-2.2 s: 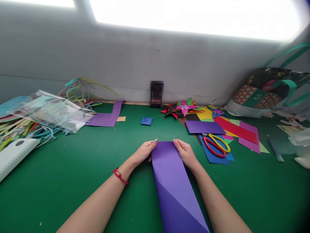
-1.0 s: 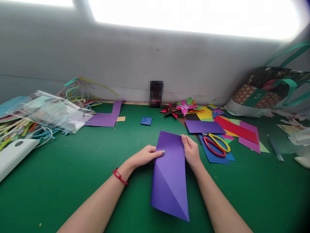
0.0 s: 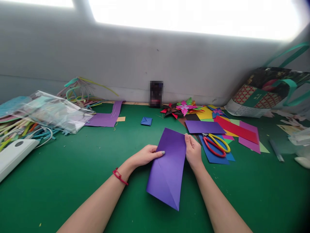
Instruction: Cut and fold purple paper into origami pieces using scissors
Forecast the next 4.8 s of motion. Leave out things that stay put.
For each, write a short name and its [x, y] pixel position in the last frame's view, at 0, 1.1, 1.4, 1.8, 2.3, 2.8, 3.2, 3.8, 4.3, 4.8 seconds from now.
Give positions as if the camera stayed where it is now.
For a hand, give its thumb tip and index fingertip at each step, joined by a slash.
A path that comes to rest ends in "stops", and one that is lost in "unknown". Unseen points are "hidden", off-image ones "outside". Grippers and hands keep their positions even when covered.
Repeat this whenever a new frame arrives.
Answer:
folded purple paper sheet with diagonal crease: [169, 166] [169, 166] [168, 170] [166, 168] [167, 164] [167, 161] [168, 160] [168, 162] [165, 185] [167, 190]
left hand: [164, 153]/[164, 158] [164, 156]/[162, 159] [163, 164]/[162, 162] [160, 159]/[155, 164] [155, 153]/[150, 162] [157, 150]/[150, 159] [157, 149]/[150, 158] [157, 150]/[151, 159] [157, 149]/[157, 149] [152, 147]/[156, 155]
right hand: [187, 136]/[186, 145] [186, 138]/[186, 147] [184, 140]/[185, 149] [186, 142]/[185, 151] [187, 139]/[187, 149] [190, 138]/[189, 148] [191, 137]/[190, 148] [192, 138]/[188, 146] [173, 145]/[174, 154] [170, 147]/[174, 155]

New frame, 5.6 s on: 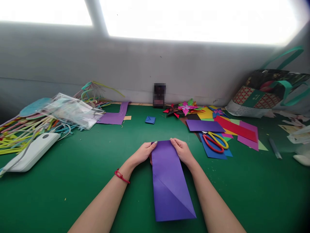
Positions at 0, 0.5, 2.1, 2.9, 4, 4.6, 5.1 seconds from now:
folded purple paper sheet with diagonal crease: [169, 176] [168, 173] [163, 144] [161, 141] [167, 136] [163, 138] [171, 135]
left hand: [158, 142]/[156, 155] [158, 142]/[157, 155] [158, 142]/[160, 142] [156, 139]/[158, 137] [158, 140]/[159, 145] [155, 139]/[160, 144] [160, 142]/[159, 149]

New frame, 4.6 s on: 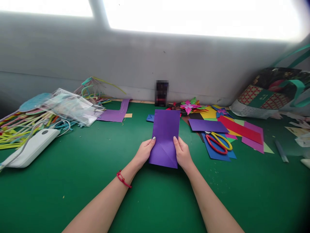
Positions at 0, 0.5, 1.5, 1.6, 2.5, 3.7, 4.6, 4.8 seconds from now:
folded purple paper sheet with diagonal crease: [165, 138] [173, 134] [176, 132] [176, 132] [157, 132] [162, 137] [163, 134] [167, 133]
left hand: [156, 138]/[161, 143] [161, 141]/[160, 149] [161, 141]/[160, 148] [161, 141]/[161, 148] [154, 137]/[157, 137] [152, 136]/[157, 138] [157, 139]/[159, 136] [154, 139]/[157, 134]
right hand: [175, 138]/[170, 133] [181, 136]/[176, 136] [185, 135]/[179, 137] [185, 135]/[179, 136] [187, 133]/[179, 131] [174, 141]/[166, 143] [171, 143]/[166, 141] [181, 134]/[173, 133]

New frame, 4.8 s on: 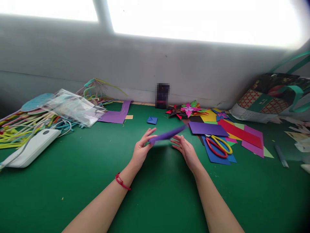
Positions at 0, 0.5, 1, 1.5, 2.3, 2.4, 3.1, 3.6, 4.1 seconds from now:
folded purple paper sheet with diagonal crease: [167, 135] [169, 154] [166, 152] [166, 150] [166, 151] [165, 151] [169, 147] stops
left hand: [155, 141]/[158, 136] [153, 140]/[156, 131] [158, 142]/[158, 142] [159, 142]/[161, 143] [161, 143]/[163, 143] [161, 143]/[163, 142] [161, 144]/[159, 147] [160, 143]/[155, 148] [159, 143]/[156, 152]
right hand: [181, 137]/[174, 136] [175, 143]/[169, 143] [173, 143]/[167, 140] [173, 142]/[167, 140] [175, 141]/[168, 139] [175, 141]/[168, 139] [179, 139]/[173, 138] stops

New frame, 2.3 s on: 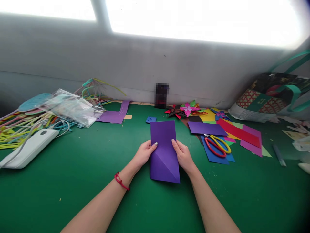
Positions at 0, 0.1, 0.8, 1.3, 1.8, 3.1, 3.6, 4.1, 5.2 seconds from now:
folded purple paper sheet with diagonal crease: [164, 151] [164, 151] [168, 147] [167, 147] [167, 147] [160, 159] [164, 174] [163, 178] [164, 183]
left hand: [159, 143]/[162, 143] [159, 143]/[161, 143] [159, 144]/[158, 147] [158, 143]/[154, 148] [158, 143]/[154, 152] [153, 140]/[155, 141] [159, 143]/[162, 146] [158, 143]/[162, 147] [154, 142]/[159, 145]
right hand: [173, 141]/[166, 139] [173, 141]/[166, 139] [178, 139]/[172, 138] [177, 139]/[171, 139] [177, 139]/[171, 138] [172, 142]/[166, 144] [176, 139]/[168, 137] [175, 142]/[172, 149] [172, 145]/[165, 144]

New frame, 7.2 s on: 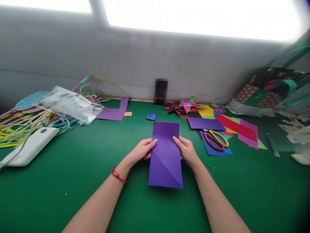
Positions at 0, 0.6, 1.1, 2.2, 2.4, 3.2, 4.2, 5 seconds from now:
folded purple paper sheet with diagonal crease: [166, 154] [163, 149] [164, 146] [165, 141] [165, 141] [162, 136] [161, 131] [156, 124]
left hand: [157, 140]/[155, 148] [155, 137]/[151, 145] [159, 141]/[158, 147] [161, 144]/[162, 138] [160, 143]/[162, 140] [156, 137]/[159, 139] [156, 137]/[157, 142] [151, 133]/[150, 141]
right hand: [174, 139]/[172, 144] [172, 140]/[171, 147] [172, 139]/[174, 147] [173, 138]/[174, 145] [173, 138]/[173, 144] [169, 141]/[167, 145] [165, 146]/[167, 151] [166, 144]/[166, 149]

